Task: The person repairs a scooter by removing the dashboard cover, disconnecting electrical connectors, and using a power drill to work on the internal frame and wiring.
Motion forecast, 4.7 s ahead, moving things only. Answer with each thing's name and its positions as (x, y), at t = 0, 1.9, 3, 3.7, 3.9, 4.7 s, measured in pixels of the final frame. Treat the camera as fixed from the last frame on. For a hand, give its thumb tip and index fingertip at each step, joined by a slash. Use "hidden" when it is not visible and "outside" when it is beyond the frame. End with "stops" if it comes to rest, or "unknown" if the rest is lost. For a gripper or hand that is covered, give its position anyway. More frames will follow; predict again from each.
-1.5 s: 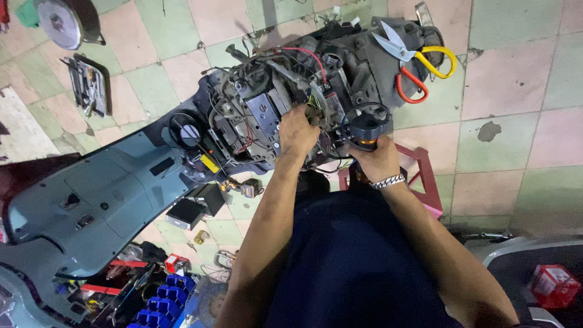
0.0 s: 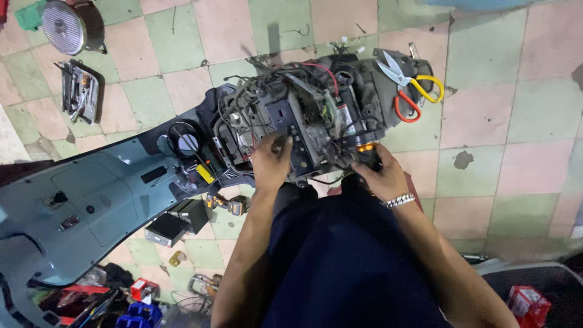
black and orange throttle grip with cable: (366, 153) (291, 182) (307, 185) (330, 191) (321, 188) (336, 173)
left hand: (289, 139)/(283, 135) (129, 195)/(140, 198) (274, 185)/(270, 162) (317, 194)/(315, 164) (304, 193)/(302, 162) outside
right hand: (354, 166)/(360, 155) (289, 188)/(286, 175) (308, 195)/(319, 167) (322, 190)/(325, 177) (317, 185)/(318, 177) (319, 179)/(324, 169)

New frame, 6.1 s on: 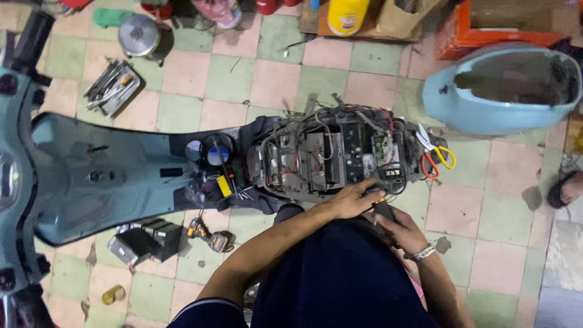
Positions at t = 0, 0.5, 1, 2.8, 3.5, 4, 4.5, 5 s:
black and orange throttle grip with cable: (383, 202) (384, 208) (389, 215) (351, 199) (364, 212) (432, 234) (467, 235) (475, 222)
scooter ignition key: (95, 149) (95, 149) (95, 149) hidden (117, 150) (100, 156) stops
left hand: (383, 196)/(382, 186) (387, 198)/(384, 192) (383, 192)/(386, 188) (287, 165)/(291, 177) (98, 142)/(106, 142) (343, 167)/(344, 164) (369, 172)/(362, 170) (369, 176)/(357, 178)
right hand: (380, 217)/(376, 215) (377, 219)/(389, 208) (396, 218)/(383, 219) (338, 202)/(349, 208) (347, 216)/(357, 214) (406, 222)/(414, 224) (445, 226)/(450, 223) (457, 217)/(458, 214)

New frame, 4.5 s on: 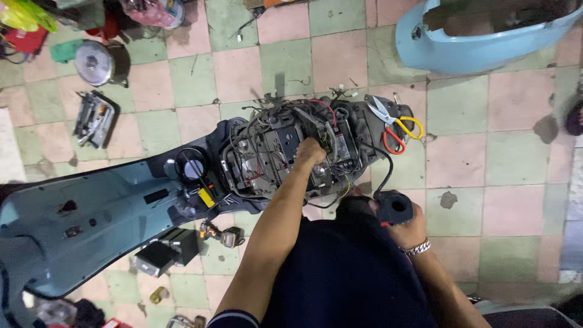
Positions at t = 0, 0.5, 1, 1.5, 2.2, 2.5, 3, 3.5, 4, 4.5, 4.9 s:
black and orange throttle grip with cable: (394, 210) (401, 193) (401, 199) (339, 231) (317, 240) (315, 243) (279, 260) (295, 249) (327, 278) outside outside
left hand: (320, 152)/(315, 150) (320, 157)/(310, 161) (285, 206)/(274, 206) (311, 239)/(316, 228) (296, 257)/(300, 252) (296, 282)/(298, 269) (252, 268)/(249, 261) (253, 281)/(235, 262) outside/(344, 311) outside outside
right hand: (371, 205)/(378, 200) (382, 193)/(387, 187) (382, 203)/(386, 192) (332, 227)/(324, 210) (304, 271)/(301, 214) (298, 251)/(301, 233) (270, 252)/(264, 235) (280, 247)/(279, 246) (309, 278)/(315, 271) outside outside

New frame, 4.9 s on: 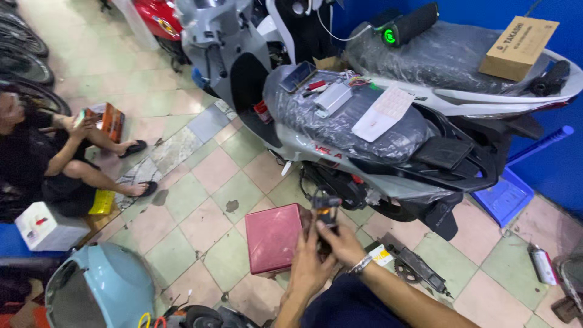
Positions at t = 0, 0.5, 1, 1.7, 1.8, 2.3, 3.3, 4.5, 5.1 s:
black and orange throttle grip with cable: (324, 223) (406, 134) (404, 166) hidden hidden hidden hidden hidden hidden
left hand: (332, 255)/(314, 222) (356, 256)/(348, 239) (330, 268)/(323, 252) outside outside outside outside outside outside
right hand: (319, 226)/(316, 226) (404, 127)/(415, 137) (394, 160)/(442, 155) outside outside outside outside outside outside

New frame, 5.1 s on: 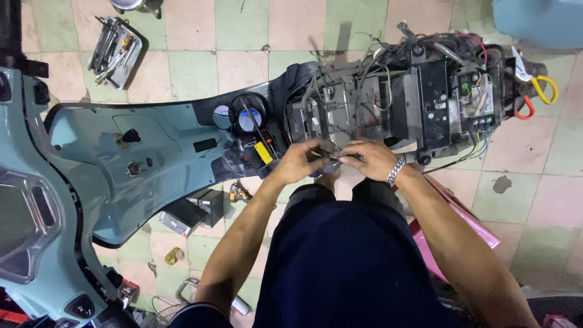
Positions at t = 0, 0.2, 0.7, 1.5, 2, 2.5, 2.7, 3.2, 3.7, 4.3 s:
red battery wire: (344, 156) (343, 159) (344, 159) (347, 165) (347, 158) (357, 151) hidden hidden hidden hidden
black battery wire with connector: (326, 156) (326, 159) (331, 159) (331, 167) (329, 162) (335, 154) hidden hidden hidden hidden
left hand: (326, 162)/(330, 150) (331, 165)/(335, 156) (329, 163)/(332, 153) (336, 170)/(333, 163) (335, 166)/(331, 158) (339, 159)/(333, 153) (334, 143)/(330, 143) (371, 65)/(370, 69) (408, 41)/(407, 46) (404, 167)/(396, 166)
right hand: (341, 161)/(342, 156) (343, 162)/(343, 156) (341, 163)/(341, 156) (346, 170)/(346, 167) (345, 164)/(347, 160) (349, 157)/(350, 151) (379, 146)/(381, 141) (375, 160)/(376, 156) (378, 160)/(379, 155) (380, 188)/(393, 182)

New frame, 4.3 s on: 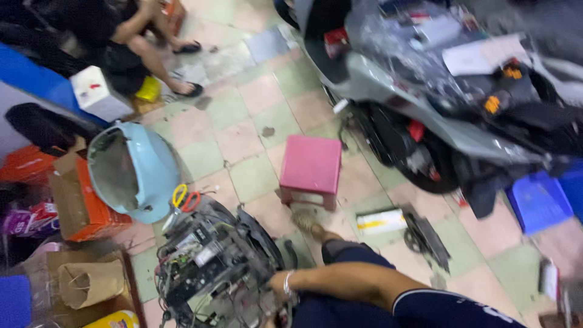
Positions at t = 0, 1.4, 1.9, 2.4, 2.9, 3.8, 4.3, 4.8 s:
left hand: (255, 289)/(260, 291) outside outside outside outside outside (287, 327)/(290, 327) outside
right hand: (276, 306)/(270, 292) outside outside outside outside outside outside outside

